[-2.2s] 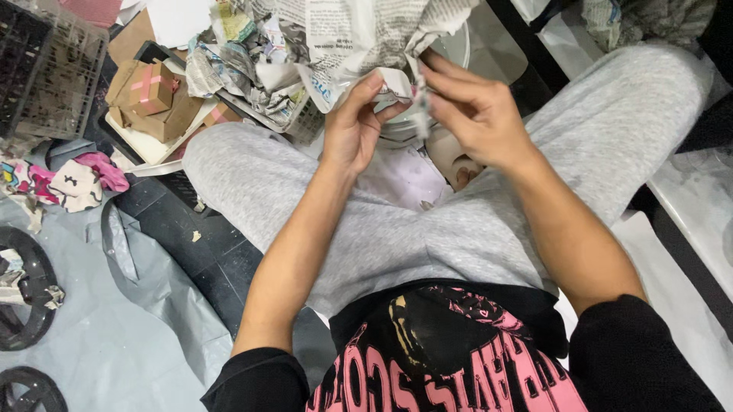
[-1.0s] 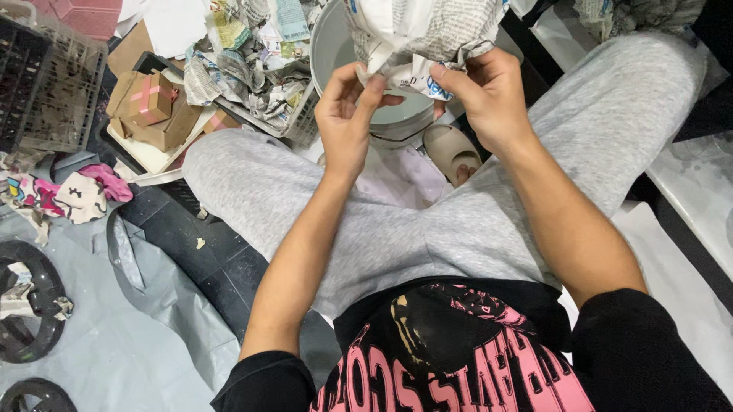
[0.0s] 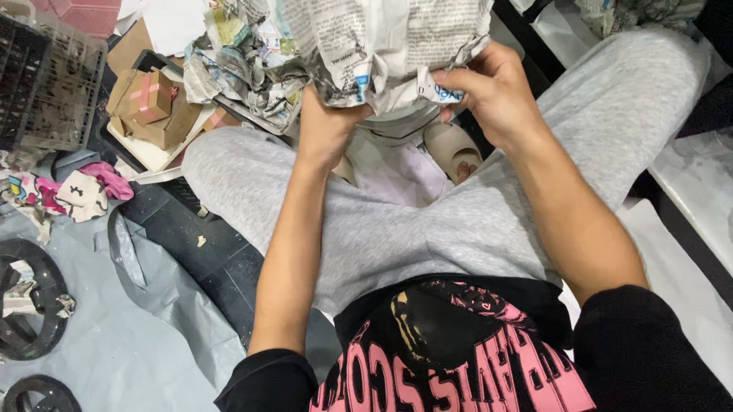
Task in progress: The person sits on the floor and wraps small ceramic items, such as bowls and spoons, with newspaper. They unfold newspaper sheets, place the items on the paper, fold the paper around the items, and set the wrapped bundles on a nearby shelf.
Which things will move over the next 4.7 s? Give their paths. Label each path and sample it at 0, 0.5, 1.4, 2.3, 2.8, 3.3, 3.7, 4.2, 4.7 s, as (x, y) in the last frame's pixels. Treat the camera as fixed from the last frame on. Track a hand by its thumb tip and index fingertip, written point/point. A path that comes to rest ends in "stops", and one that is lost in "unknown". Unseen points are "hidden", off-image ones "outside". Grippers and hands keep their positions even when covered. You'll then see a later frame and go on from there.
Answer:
printed newspaper sheet: (392, 46) (409, 48) (416, 67) (409, 53) (390, 52) (396, 68) (402, 78) (409, 71) (396, 84)
left hand: (373, 108)/(369, 83) (340, 95)/(355, 77) (388, 141)/(398, 89) (394, 112)/(385, 64) (383, 82)/(378, 61) (379, 88)/(386, 75) (380, 95)/(389, 97) (389, 120)/(384, 53) (394, 119)/(368, 40)
right hand: (440, 75)/(436, 61) (450, 68)/(445, 51) (442, 81)/(436, 69) (431, 76)/(444, 30) (423, 74)/(411, 49) (428, 144)/(427, 120) (423, 162)/(424, 122) (426, 127)/(426, 100) (431, 85)/(416, 83)

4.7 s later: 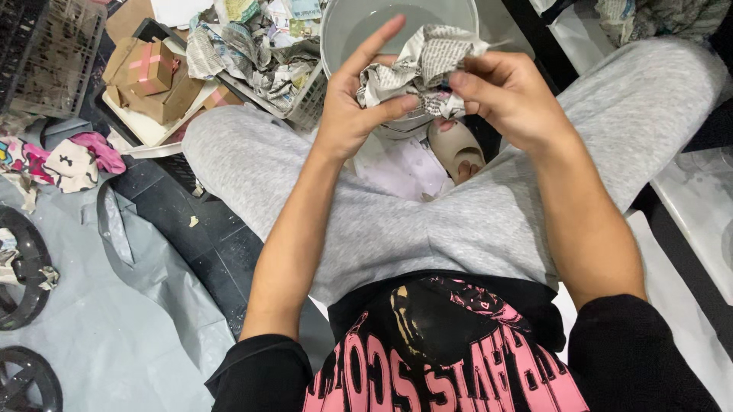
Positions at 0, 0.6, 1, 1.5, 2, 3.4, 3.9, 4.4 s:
printed newspaper sheet: (420, 72) (407, 80) (421, 80) (414, 84) (425, 104) outside hidden hidden
left hand: (416, 108)/(396, 23) (400, 76)/(398, 67) (427, 116)/(409, 80) (418, 94)/(405, 58) (394, 86)/(393, 80) (644, 253)/(671, 220) (664, 263)/(694, 236) (677, 246)/(682, 240)
right hand: (456, 76)/(439, 73) (417, 119)/(428, 69) (439, 85)/(440, 83) (440, 86)/(432, 52) (430, 124)/(430, 78) outside unknown

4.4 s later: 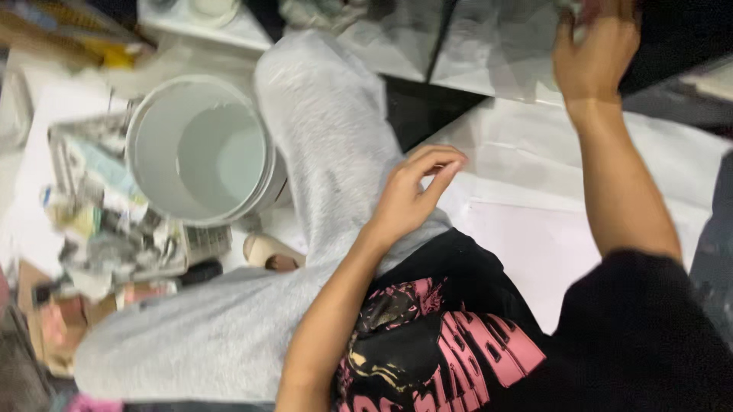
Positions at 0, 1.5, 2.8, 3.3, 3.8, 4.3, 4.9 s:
newspaper sheet with blue headline: hidden (121, 260) (119, 261) (128, 217) (184, 201) (183, 206) (180, 190)
left hand: (458, 170)/(462, 158) (42, 297)/(31, 306) (107, 298)/(60, 271) (106, 224)/(111, 208) (171, 219)/(160, 191) (172, 200)/(172, 184) (131, 202)/(155, 181)
right hand: (560, 33)/(562, 23) (183, 227)/(181, 229) (127, 237)/(119, 232) (144, 209)/(120, 185) (218, 199)/(181, 188) (215, 239)/(191, 190) (191, 160)/(179, 150)

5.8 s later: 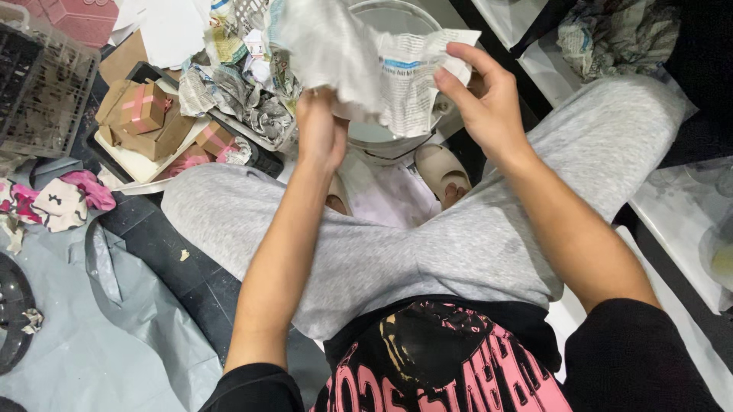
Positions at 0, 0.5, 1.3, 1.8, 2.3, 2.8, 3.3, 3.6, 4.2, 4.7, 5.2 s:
newspaper sheet with blue headline: (372, 66) (354, 79) (373, 88) (501, 114) (553, 201) (542, 202) (541, 206) (560, 208) (542, 200) (543, 219) (537, 218)
small clear glass: hidden hidden hidden hidden hidden hidden hidden hidden outside (602, 250) (501, 215)
left hand: (325, 85)/(328, 70) (319, 82)/(329, 72) (323, 79)/(332, 69) (364, 128)/(395, 86) (482, 197)/(516, 152) (475, 197)/(508, 150) (486, 193)/(504, 151) (501, 190)/(516, 124) (480, 162)/(485, 147) (476, 171)/(491, 170) (476, 188)/(486, 180)
right hand: (439, 78)/(446, 51) (419, 153)/(418, 87) (447, 77)/(440, 79) (623, 111)/(606, 93) (643, 230)/(653, 224) (654, 230)/(711, 230) (686, 247)/outside unknown

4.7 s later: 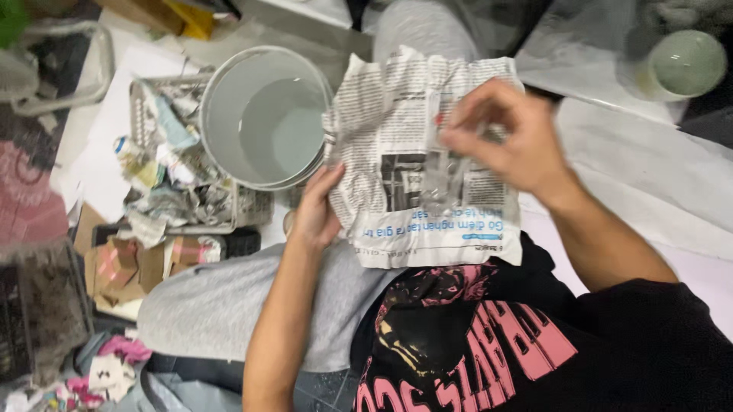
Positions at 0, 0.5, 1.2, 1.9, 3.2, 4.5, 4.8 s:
newspaper sheet with blue headline: (424, 160) (419, 163) (383, 180) (375, 204) (363, 207) (362, 200) (374, 198)
small clear glass: (444, 169) (363, 196) hidden hidden hidden hidden hidden
left hand: (338, 168)/(354, 155) (353, 178)/(361, 163) (360, 204)/(354, 167) (364, 210)/(334, 144) (358, 196)/(310, 131) (362, 183)/(309, 130) (346, 182)/(356, 154)
right hand: (446, 132)/(457, 119) (354, 171)/(380, 163) (367, 137)/(353, 54) (344, 197)/(346, 170) (316, 156)/(317, 145) (330, 156)/(332, 135) (335, 122)/(333, 116)

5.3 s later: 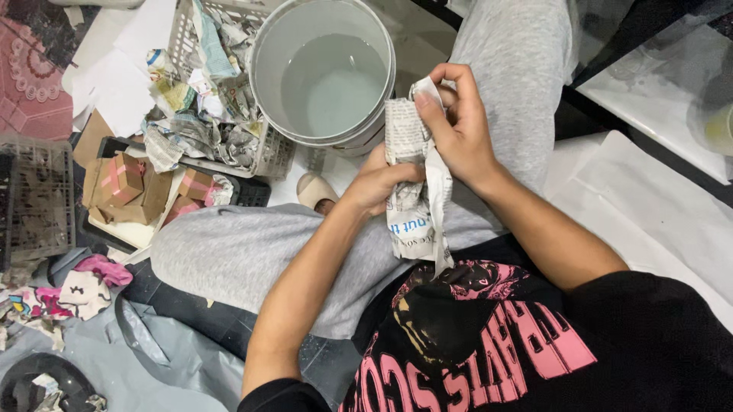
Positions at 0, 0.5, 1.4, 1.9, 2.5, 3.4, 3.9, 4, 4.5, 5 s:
newspaper sheet with blue headline: (416, 174) (416, 178) (369, 152) (352, 131) (353, 148) (374, 179) (372, 162) (375, 161) (419, 193) (505, 212)
left hand: (419, 174)/(427, 143) (394, 127)/(427, 133) (371, 130)/(373, 107) (370, 133)/(368, 109) (373, 143)/(339, 92) (353, 157)/(340, 164) (396, 183)/(360, 98) (417, 170)/(398, 128) (469, 192)/(449, 160) (578, 220)/(559, 183)
right hand: (421, 96)/(429, 78) (427, 83)/(430, 91) (377, 140)/(374, 89) (370, 192)/(364, 171) (375, 203)/(367, 188) (407, 186)/(386, 220) (393, 224)/(371, 198) (394, 219)/(371, 186) (428, 107)/(408, 127) (553, 109)/(546, 156)

